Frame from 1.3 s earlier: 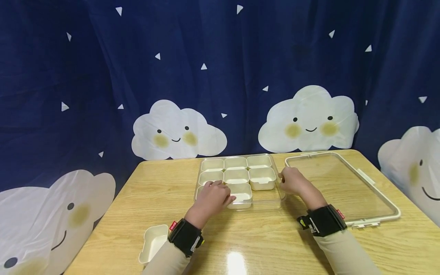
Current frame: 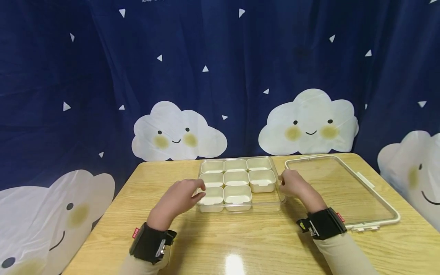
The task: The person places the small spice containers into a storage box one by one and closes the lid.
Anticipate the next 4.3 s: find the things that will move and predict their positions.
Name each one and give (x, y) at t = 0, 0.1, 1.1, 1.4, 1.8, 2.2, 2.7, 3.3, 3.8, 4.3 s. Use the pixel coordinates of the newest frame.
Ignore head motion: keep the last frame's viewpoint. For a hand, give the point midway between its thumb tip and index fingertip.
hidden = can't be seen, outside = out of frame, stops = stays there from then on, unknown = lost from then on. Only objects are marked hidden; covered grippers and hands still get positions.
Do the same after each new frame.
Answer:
small cream spice container: (165, 257) (165, 257) (174, 230) (176, 225) (183, 220) (183, 221) (181, 223) (191, 220) (225, 196) (256, 179)
left hand: (206, 194) (190, 200) unknown

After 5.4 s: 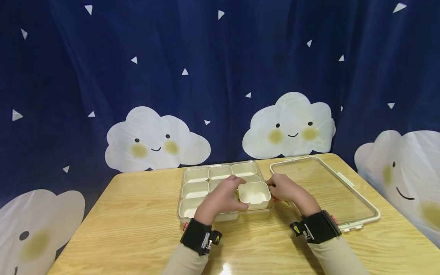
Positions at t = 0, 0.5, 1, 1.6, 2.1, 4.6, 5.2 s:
clear box lid with cream rim: (322, 191) (322, 191) (322, 191) (322, 191) (322, 191) (321, 191) (313, 202)
left hand: (248, 194) (248, 197) (247, 199) (244, 199) (243, 197) (282, 231) (299, 249)
right hand: (267, 191) (268, 192) (268, 189) (266, 189) (267, 190) (297, 210) (299, 211)

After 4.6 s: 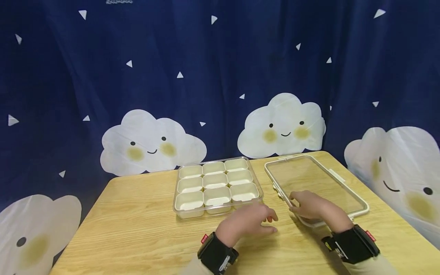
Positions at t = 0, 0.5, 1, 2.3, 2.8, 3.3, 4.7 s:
clear box lid with cream rim: (313, 187) (306, 198) (306, 208) (318, 228) (320, 225) (322, 225) (237, 164)
left hand: (277, 226) (293, 243) (279, 250) (277, 249) (276, 238) (278, 240) (196, 167)
right hand: (291, 205) (293, 207) (321, 185) unknown

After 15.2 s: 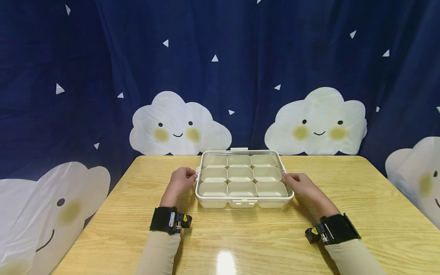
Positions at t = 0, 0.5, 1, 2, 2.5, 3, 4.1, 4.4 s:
left hand: (198, 175) (199, 174) (203, 173) (201, 173) (201, 173) (202, 173) (244, 195) (244, 194)

